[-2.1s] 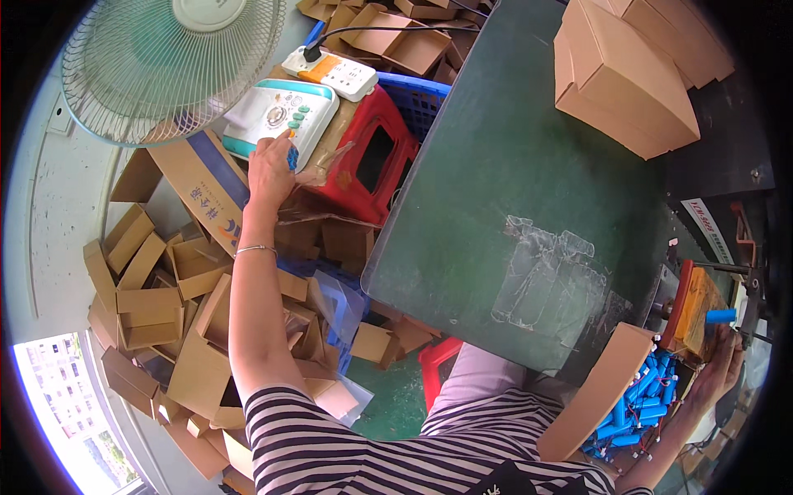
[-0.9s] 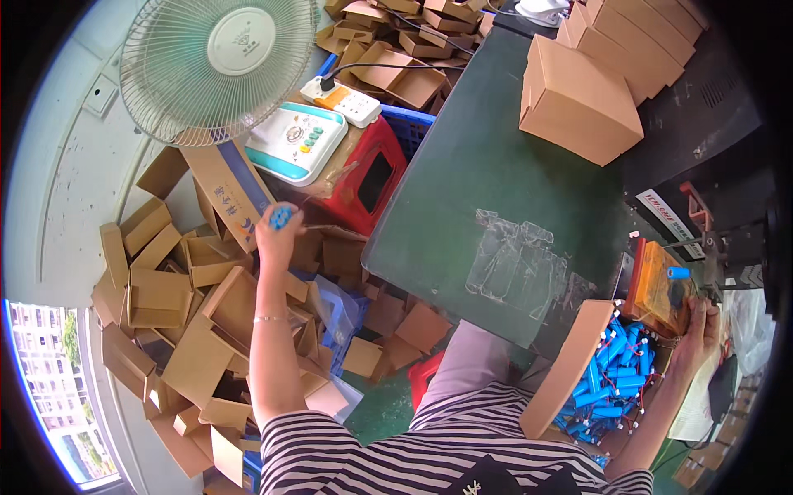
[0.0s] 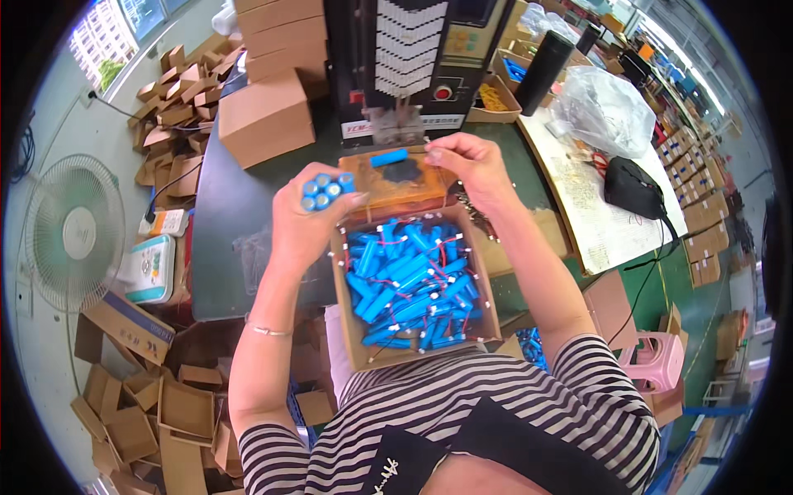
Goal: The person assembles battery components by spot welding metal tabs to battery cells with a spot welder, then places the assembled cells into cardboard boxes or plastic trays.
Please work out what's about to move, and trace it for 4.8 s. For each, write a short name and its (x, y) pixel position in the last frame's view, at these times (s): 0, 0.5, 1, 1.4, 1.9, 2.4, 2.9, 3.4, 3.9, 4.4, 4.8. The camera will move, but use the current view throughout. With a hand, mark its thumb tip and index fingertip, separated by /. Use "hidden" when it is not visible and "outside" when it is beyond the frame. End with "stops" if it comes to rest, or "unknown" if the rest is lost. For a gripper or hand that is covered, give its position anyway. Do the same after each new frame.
bunch of blue battery cells: (325, 191) (350, 222) (348, 252) (354, 257) (357, 162) (360, 174) (356, 174) (367, 168) (368, 162) (367, 190) (372, 181)
blue battery cell with wire lead: (389, 157) (409, 165) (409, 209) (381, 202) (381, 182) (389, 169) (383, 162) (394, 162) (392, 157) (397, 191) hidden
left hand: (354, 199)/(339, 184) (367, 202)/(370, 201) (361, 231)/(365, 226) (366, 241)/(358, 227) (367, 175)/(352, 153) (391, 181)/(381, 169) (392, 174)/(377, 162) (396, 174)/(377, 164) (395, 167)/(377, 155) (401, 207)/(393, 190) (397, 186)/(390, 175)
right hand: (434, 155)/(431, 149) (464, 148)/(448, 147) (475, 180)/(466, 187) (459, 201)/(448, 205) (415, 177)/(413, 174) (403, 171)/(403, 175) (430, 160)/(433, 163) (416, 167)/(422, 166) (404, 159)/(409, 159) (458, 140)/(448, 139) (510, 183)/(512, 183)

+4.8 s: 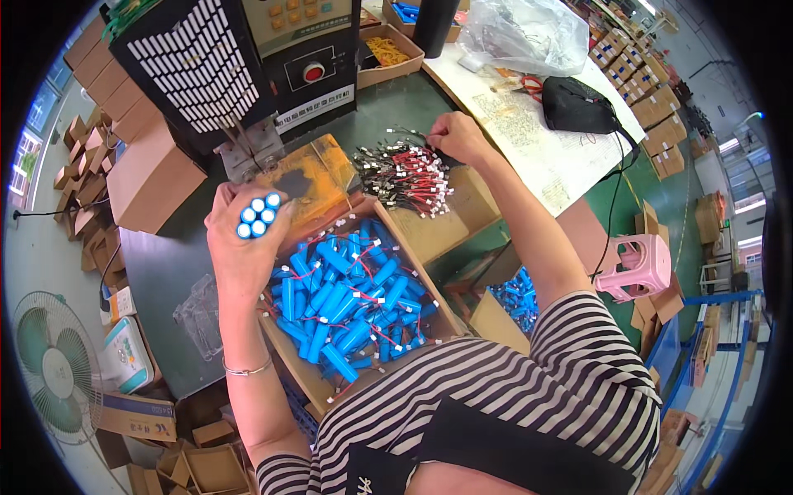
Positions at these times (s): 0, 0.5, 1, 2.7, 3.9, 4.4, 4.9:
bunch of blue battery cells: (258, 215) (248, 217) (249, 213) (254, 190) (241, 212) (248, 194) (251, 189)
red-black wire lead with white plug: (411, 132) (424, 121) (427, 119) (299, 159) (291, 180) stops
left hand: (287, 208)/(275, 199) (283, 201)/(263, 194) (283, 202)/(265, 195) (283, 182)/(264, 174) (274, 200)/(256, 190) (279, 192)/(258, 185) (281, 186)/(259, 173)
right hand: (432, 138)/(435, 137) (447, 125)/(433, 116) (442, 121)/(438, 117) (322, 158)/(342, 161) (298, 187)/(302, 187) (290, 183)/(295, 189) (283, 177)/(288, 184)

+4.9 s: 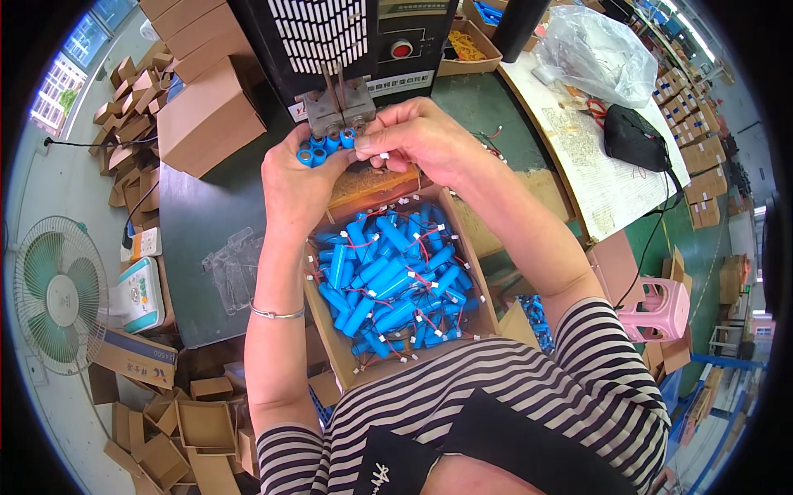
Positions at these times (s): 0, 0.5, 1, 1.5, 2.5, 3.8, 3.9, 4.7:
bunch of blue battery cells: (318, 150) (303, 206) (304, 181) (316, 167) (320, 154) (319, 149) (320, 149) (302, 179)
red-black wire lead with white plug: (369, 145) (368, 228) hidden hidden hidden hidden hidden hidden
red-black wire lead with white plug: hidden hidden (483, 115) (385, 135) (377, 126) (360, 133) (359, 133) hidden
left hand: (351, 152)/(329, 136) (349, 209)/(338, 187) (345, 175)/(328, 160) (353, 163)/(333, 151) (357, 152)/(344, 138) (351, 151)/(339, 132) (350, 151)/(339, 131) (354, 185)/(334, 174)
right hand: (359, 143)/(361, 151) (454, 107)/(446, 108) (499, 127)/(500, 124) (405, 137)/(408, 135) (397, 132)/(404, 127) (358, 139)/(366, 136) (358, 138)/(366, 136) (500, 139)/(503, 137)

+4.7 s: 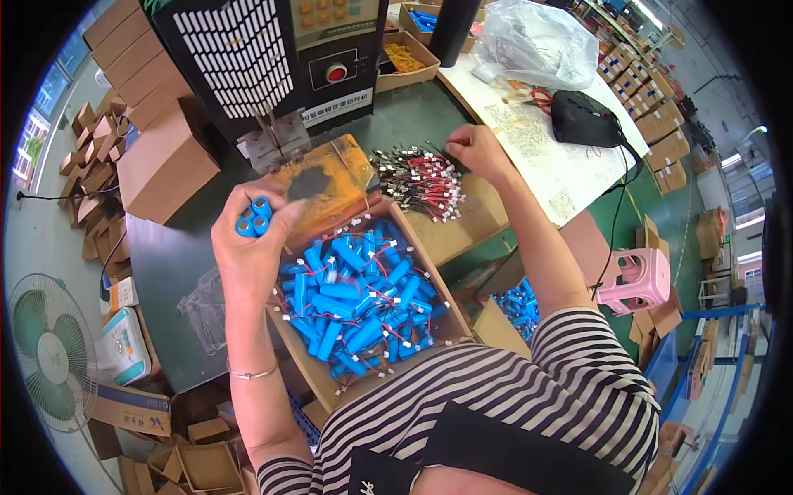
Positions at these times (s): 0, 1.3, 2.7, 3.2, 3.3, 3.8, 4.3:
bunch of blue battery cells: (254, 218) (259, 215) (270, 194) (267, 192) (268, 193) (277, 194) (241, 243)
red-black wire lead with white plug: (437, 147) (453, 139) (323, 151) (319, 154) (319, 154) (321, 151) (308, 185)
left hand: (303, 216)/(283, 209) (298, 199)/(280, 185) (304, 186)/(287, 173) (302, 184)/(288, 171) (302, 184)/(287, 171) (301, 186)/(286, 173) (284, 216)/(267, 202)
right hand: (446, 145)/(448, 142) (477, 149)/(461, 141) (338, 150)/(342, 147) (339, 149)/(344, 145) (340, 149)/(345, 146) (338, 149)/(342, 147) (318, 186)/(323, 182)

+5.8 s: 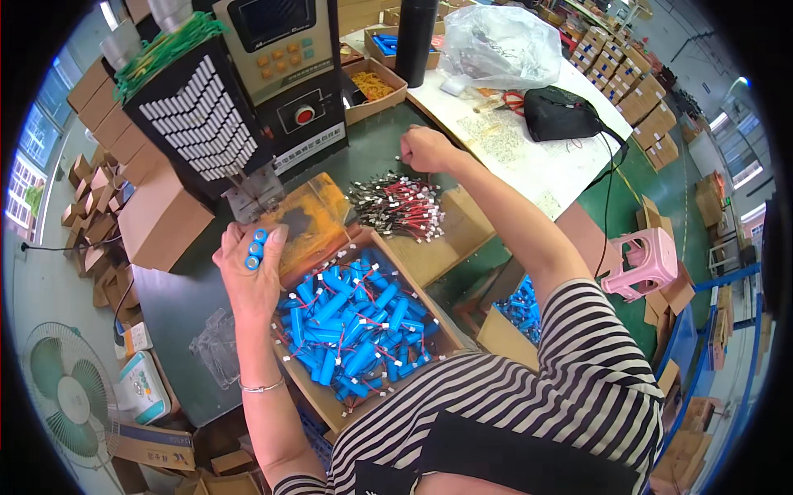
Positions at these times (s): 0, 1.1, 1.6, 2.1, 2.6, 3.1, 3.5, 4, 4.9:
bunch of blue battery cells: (255, 249) (265, 245) (269, 240) (270, 232) (267, 233) (234, 287) (223, 274) (266, 234) (262, 292)
red-black wire lead with white plug: (399, 161) (320, 211) (299, 209) (294, 201) (297, 201) (302, 232) (298, 226) (295, 218) hidden
left hand: (283, 230)/(273, 233) (286, 234)/(272, 221) (287, 228)/(274, 220) (289, 222)/(276, 229) (289, 226)/(275, 226) (263, 258)/(255, 247) (251, 246)/(240, 239) (284, 225)/(274, 221) (291, 279)/(275, 271)
right hand: (410, 159)/(410, 154) (345, 202)/(340, 198) (314, 209)/(326, 206) (308, 201)/(320, 198) (313, 200)/(323, 200) (317, 222)/(321, 219) (307, 212)/(317, 213) (290, 218)/(296, 220) (410, 153)/(427, 164)

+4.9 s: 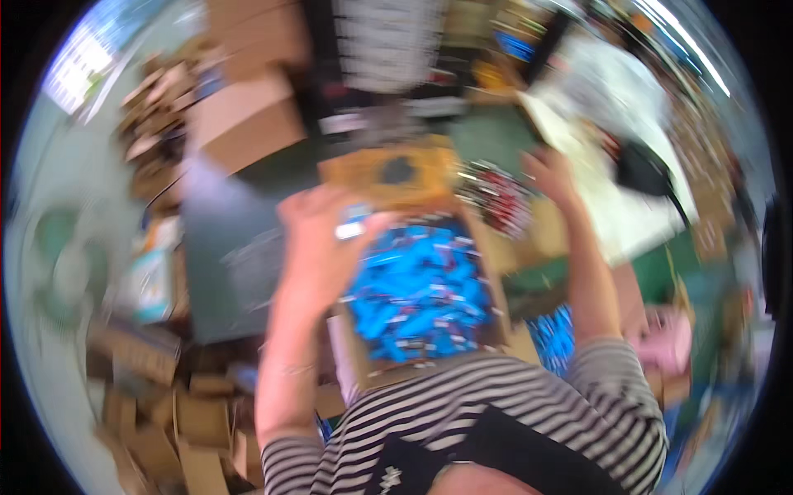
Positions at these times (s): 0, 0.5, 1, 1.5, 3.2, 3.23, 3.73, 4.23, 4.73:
bunch of blue battery cells: (353, 223) (399, 158) (400, 166) (372, 179) (345, 201) (340, 203) (366, 181) (368, 171) (335, 214)
red-black wire lead with white plug: hidden hidden (527, 126) (420, 160) (430, 162) (429, 162) (414, 156) (412, 149) (396, 230)
left hand: (389, 221)/(374, 208) (418, 161)/(394, 149) (407, 172)/(395, 157) (392, 172)/(387, 157) (385, 185)/(382, 171) (383, 184)/(381, 171) (396, 174)/(387, 161) (399, 166)/(390, 151) (379, 201)/(376, 189)
right hand: (520, 155)/(529, 171) (537, 169)/(543, 168) (538, 146)/(534, 141) (437, 175)/(446, 174) (443, 164)/(441, 165) (441, 163)/(440, 164) (422, 159)/(426, 161) (418, 155)/(421, 157) (518, 163)/(518, 153)

